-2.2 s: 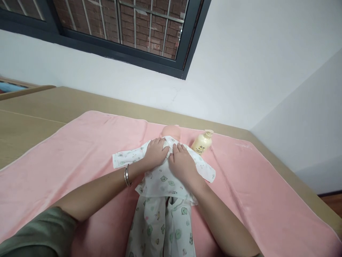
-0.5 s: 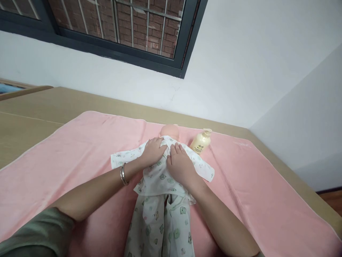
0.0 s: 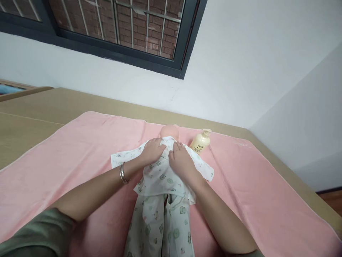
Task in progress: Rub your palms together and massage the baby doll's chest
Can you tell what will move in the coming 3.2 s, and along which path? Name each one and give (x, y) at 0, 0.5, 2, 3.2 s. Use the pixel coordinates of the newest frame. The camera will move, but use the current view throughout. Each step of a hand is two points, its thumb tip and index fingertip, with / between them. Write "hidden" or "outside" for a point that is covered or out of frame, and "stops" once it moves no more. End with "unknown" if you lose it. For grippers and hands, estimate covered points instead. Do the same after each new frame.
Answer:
left hand: (163, 145)/(164, 143) (165, 149)/(165, 143) (167, 152)/(166, 143) (164, 145)/(165, 140)
right hand: (172, 150)/(174, 142) (174, 147)/(175, 142) (175, 145)/(176, 142) (178, 145)/(176, 140)

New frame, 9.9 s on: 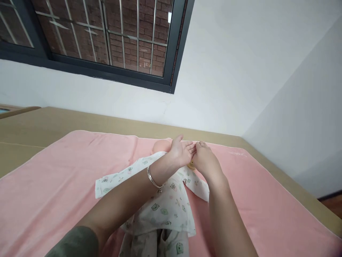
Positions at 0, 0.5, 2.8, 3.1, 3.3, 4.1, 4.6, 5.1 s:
left hand: (183, 134)/(193, 142) (178, 139)/(186, 143) unknown

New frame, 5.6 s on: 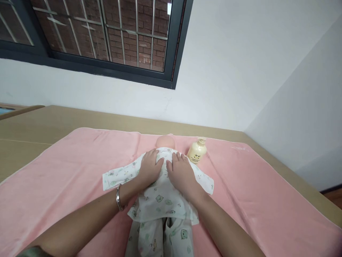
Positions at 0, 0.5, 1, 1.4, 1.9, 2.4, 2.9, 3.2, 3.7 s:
left hand: (160, 157)/(160, 151) (164, 164)/(164, 155) (164, 167)/(164, 156) (162, 159)/(162, 156) (164, 165)/(164, 155) (164, 163)/(162, 157) (162, 158)/(161, 158) (162, 159)/(162, 157) (163, 163)/(164, 156)

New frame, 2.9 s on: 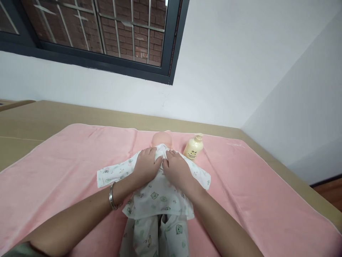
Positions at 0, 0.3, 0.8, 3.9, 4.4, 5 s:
left hand: (159, 155)/(158, 154) (159, 155)/(158, 154) (160, 159)/(160, 153) (161, 158)/(159, 149) (167, 172)/(168, 156) (151, 152)/(158, 150)

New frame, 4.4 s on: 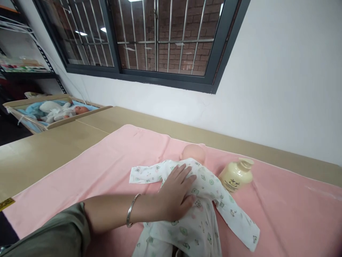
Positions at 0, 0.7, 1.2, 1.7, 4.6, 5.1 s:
left hand: (193, 198)/(198, 178) (177, 168)/(186, 168) (180, 172)/(187, 168) (192, 201)/(207, 188) unknown

